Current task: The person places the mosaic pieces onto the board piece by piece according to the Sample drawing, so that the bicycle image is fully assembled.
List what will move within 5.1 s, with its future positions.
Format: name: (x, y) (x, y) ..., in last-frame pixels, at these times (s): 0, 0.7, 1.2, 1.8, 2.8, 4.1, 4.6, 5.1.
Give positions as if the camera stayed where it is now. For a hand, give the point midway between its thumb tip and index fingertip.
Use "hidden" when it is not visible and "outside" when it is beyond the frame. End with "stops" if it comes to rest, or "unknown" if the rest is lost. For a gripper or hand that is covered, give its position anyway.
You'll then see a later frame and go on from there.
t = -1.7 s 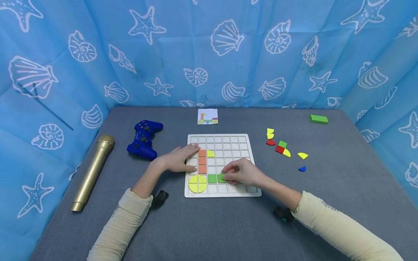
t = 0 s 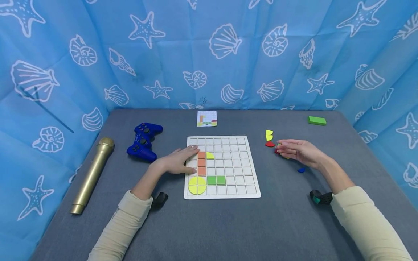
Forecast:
green square tile: (281, 145) (281, 145) (281, 145) (282, 145) (280, 143) (260, 153) (246, 167) (237, 174)
right hand: (282, 144) (292, 138) (287, 142) (286, 144) (283, 144) (264, 152) (249, 166) (241, 173)

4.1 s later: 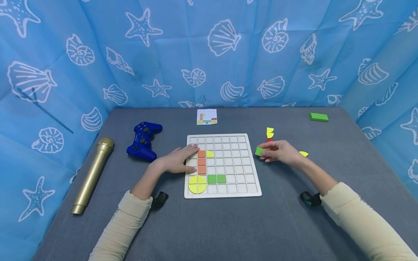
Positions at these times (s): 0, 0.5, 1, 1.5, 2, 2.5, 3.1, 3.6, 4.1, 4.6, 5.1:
green square tile: (260, 152) (246, 166) (237, 173) (234, 176) (231, 178) stops
right hand: (264, 151) (249, 165) (242, 172) (237, 175) (236, 177) (235, 175) (239, 172) (257, 159) (282, 148) (300, 148) (305, 156)

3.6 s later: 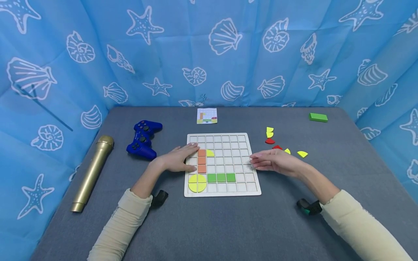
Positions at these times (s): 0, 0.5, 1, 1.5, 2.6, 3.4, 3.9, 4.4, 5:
right hand: (257, 158) (282, 148) (299, 147) (305, 156) (305, 165) stops

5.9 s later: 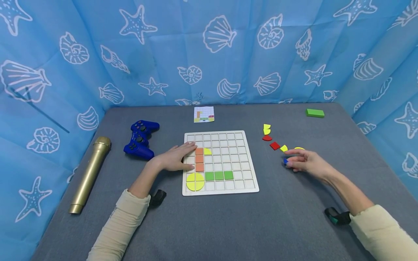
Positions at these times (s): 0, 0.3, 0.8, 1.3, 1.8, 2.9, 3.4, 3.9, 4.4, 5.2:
blue semicircle tile: (286, 162) (277, 163) (260, 166) (244, 172) (232, 181) (224, 183) (224, 183) (220, 183) stops
right hand: (291, 158) (282, 161) (264, 165) (248, 171) (236, 178) (228, 178) (229, 177) (227, 175) (228, 176) (249, 160)

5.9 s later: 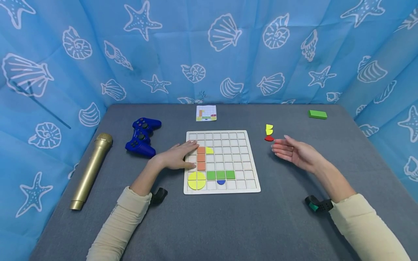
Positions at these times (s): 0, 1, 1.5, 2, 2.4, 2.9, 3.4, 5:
yellow quarter-circle tile: (302, 151) (302, 151) (302, 151) (304, 151) (306, 151) (296, 147) (273, 154) (242, 171)
right hand: (284, 138) (311, 135) (304, 147) (304, 150) (306, 150) (297, 144) (277, 153) (246, 170)

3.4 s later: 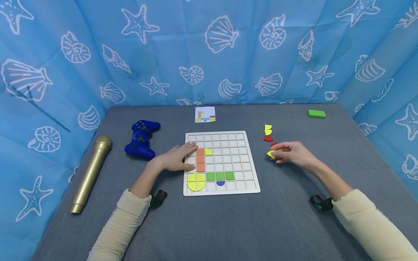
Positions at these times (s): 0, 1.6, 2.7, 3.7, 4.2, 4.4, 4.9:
yellow quarter-circle tile: (271, 154) (241, 171) (239, 174) stops
right hand: (276, 153) (245, 171) (241, 163) (236, 164) (235, 165) (237, 161) (252, 147)

